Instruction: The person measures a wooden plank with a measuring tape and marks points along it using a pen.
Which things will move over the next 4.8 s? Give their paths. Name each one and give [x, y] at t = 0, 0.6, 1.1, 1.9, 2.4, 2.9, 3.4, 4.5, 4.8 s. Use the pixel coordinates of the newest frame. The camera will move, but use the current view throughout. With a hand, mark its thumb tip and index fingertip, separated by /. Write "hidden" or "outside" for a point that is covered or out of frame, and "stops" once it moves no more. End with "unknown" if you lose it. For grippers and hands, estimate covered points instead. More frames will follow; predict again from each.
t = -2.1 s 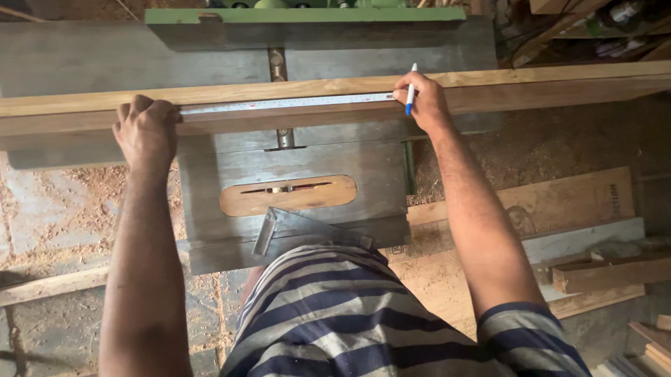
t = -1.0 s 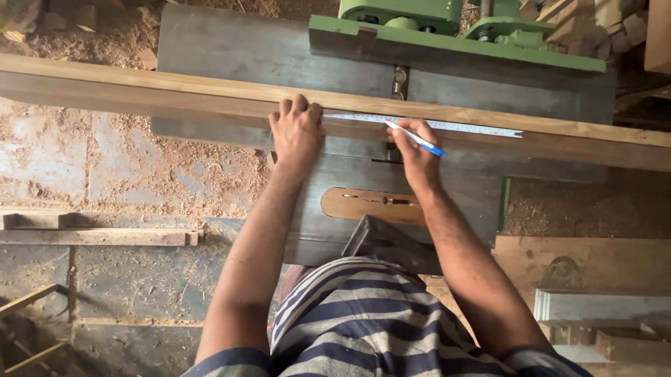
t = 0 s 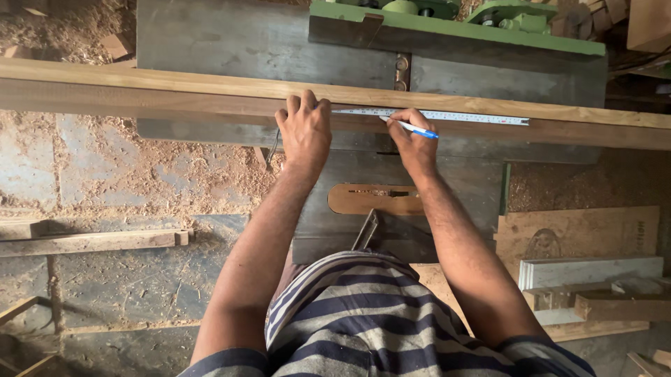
blue measuring tape with white blade: [419, 115] [418, 114] [388, 120] [388, 122] [388, 121] [389, 121] [391, 125] [385, 129] [353, 137]
white pen with blue cap: [410, 128] [428, 125] [425, 151] [425, 149] [424, 149] [376, 139] [371, 132] [431, 155] [398, 168]
left hand: [315, 118]/[321, 111] [320, 117]/[322, 114] [289, 119]/[289, 115] [289, 121]/[287, 118] [288, 119]/[285, 116] [290, 122]/[290, 117] [294, 120]/[294, 121] [289, 125]/[291, 125] [249, 128]/[255, 128]
right hand: [391, 121]/[392, 119] [404, 116]/[402, 113] [409, 147]/[420, 133] [407, 147]/[418, 132] [409, 146]/[418, 131] [358, 133]/[359, 127] [351, 127]/[355, 125] [420, 144]/[427, 133] [385, 160]/[396, 145]

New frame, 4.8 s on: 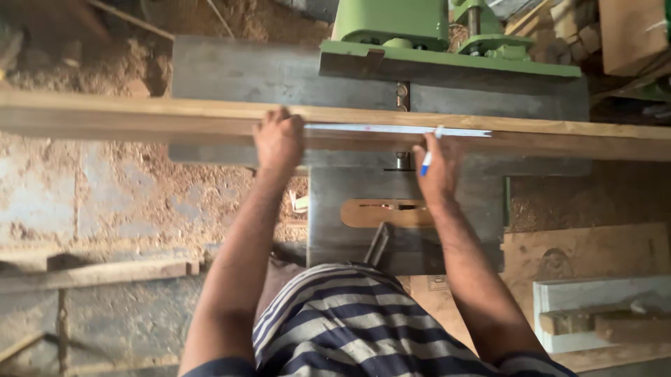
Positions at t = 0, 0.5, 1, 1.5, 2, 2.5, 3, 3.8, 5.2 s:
blue measuring tape with white blade: [388, 129] [301, 121] [298, 124] [300, 122] [306, 120] [318, 121] [324, 125] stops
white pen with blue cap: [430, 153] [349, 142] [349, 148] [351, 144] [356, 143] [365, 145] [377, 147] [383, 149] [315, 129]
left hand: [296, 125]/[300, 126] [198, 127]/[197, 121] [198, 130]/[195, 123] [201, 128]/[197, 123] [208, 123]/[206, 120] [215, 129]/[213, 122] [228, 144]/[225, 135] [234, 127]/[228, 125] [227, 133]/[233, 127]
right hand: [418, 147]/[428, 132] [337, 144]/[344, 125] [340, 149]/[345, 130] [342, 146]/[347, 127] [346, 144]/[352, 125] [356, 144]/[357, 129] [367, 149]/[368, 132] [368, 152]/[375, 132] [294, 126]/[298, 123]

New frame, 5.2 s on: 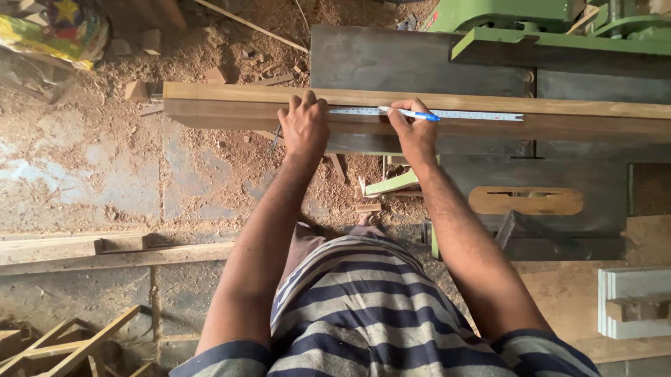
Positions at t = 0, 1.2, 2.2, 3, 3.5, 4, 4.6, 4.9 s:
white pen with blue cap: [411, 113] [409, 117] [445, 134] [448, 132] [447, 129] [404, 115] [397, 116] [398, 116]
right hand: [390, 110]/[393, 107] [388, 115]/[391, 114] [435, 129]/[439, 115] [436, 126]/[439, 112] [437, 122]/[437, 109] [386, 113]/[388, 110] [378, 112]/[381, 112] [379, 112]/[381, 112]

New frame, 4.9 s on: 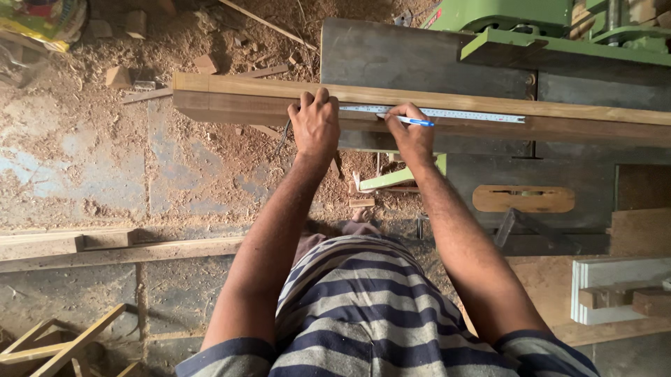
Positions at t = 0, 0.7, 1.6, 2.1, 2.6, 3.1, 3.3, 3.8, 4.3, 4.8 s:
blue measuring tape with white blade: [425, 112] [420, 116] [314, 109] [318, 108] [328, 110] [330, 110] [332, 107] stops
white pen with blue cap: [407, 119] [459, 137] [354, 139] [355, 138] [362, 139] [365, 140] stops
left hand: [326, 114]/[328, 107] [322, 113]/[329, 108] [221, 106]/[218, 100] [221, 104]/[221, 103] [239, 100]/[236, 99] [238, 101]/[236, 100] [238, 100]/[244, 95] [248, 98]/[245, 99] [241, 103]/[243, 99] [247, 99]/[245, 99]
right hand: [387, 114]/[389, 114] [443, 132]/[451, 119] [338, 151]/[346, 123] [342, 155]/[346, 118] [348, 152]/[352, 125] [349, 151]/[354, 124] [353, 149]/[358, 123] stops

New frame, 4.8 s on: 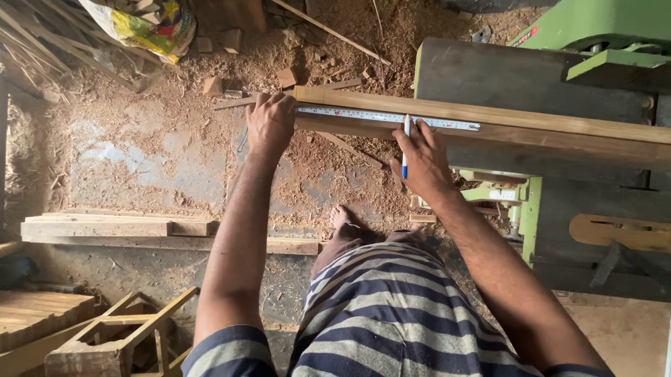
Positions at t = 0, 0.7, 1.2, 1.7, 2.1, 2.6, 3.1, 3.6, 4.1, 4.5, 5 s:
white pen with blue cap: [406, 147] [407, 148] [409, 150] [432, 145] [431, 140] stops
right hand: [392, 162]/[397, 131] [392, 161]/[398, 131] [393, 162]/[401, 134] [412, 153]/[426, 125] [405, 151]/[429, 117] [406, 152]/[429, 121] [405, 157]/[427, 121] stops

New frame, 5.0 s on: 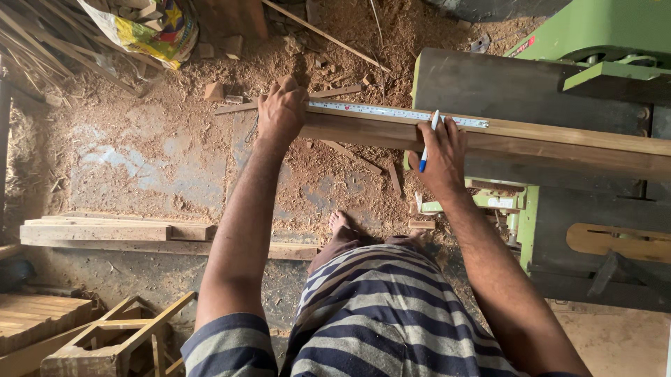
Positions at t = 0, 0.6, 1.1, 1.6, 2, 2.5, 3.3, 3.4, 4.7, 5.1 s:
blue measuring tape with white blade: [388, 112] [388, 113] [398, 110] [446, 133] [557, 187] outside outside outside outside outside
white pen with blue cap: [429, 141] [429, 142] [447, 163] [461, 260] [571, 264] outside outside outside outside outside
left hand: [302, 97]/[305, 102] [303, 103]/[305, 104] [313, 102]/[316, 101] [368, 150]/[369, 154] [509, 202]/[504, 203] outside outside outside outside outside
right hand: [407, 157]/[422, 122] [408, 156]/[423, 122] [424, 159]/[442, 141] [448, 263]/[434, 258] [557, 255]/[542, 247] outside outside outside outside outside

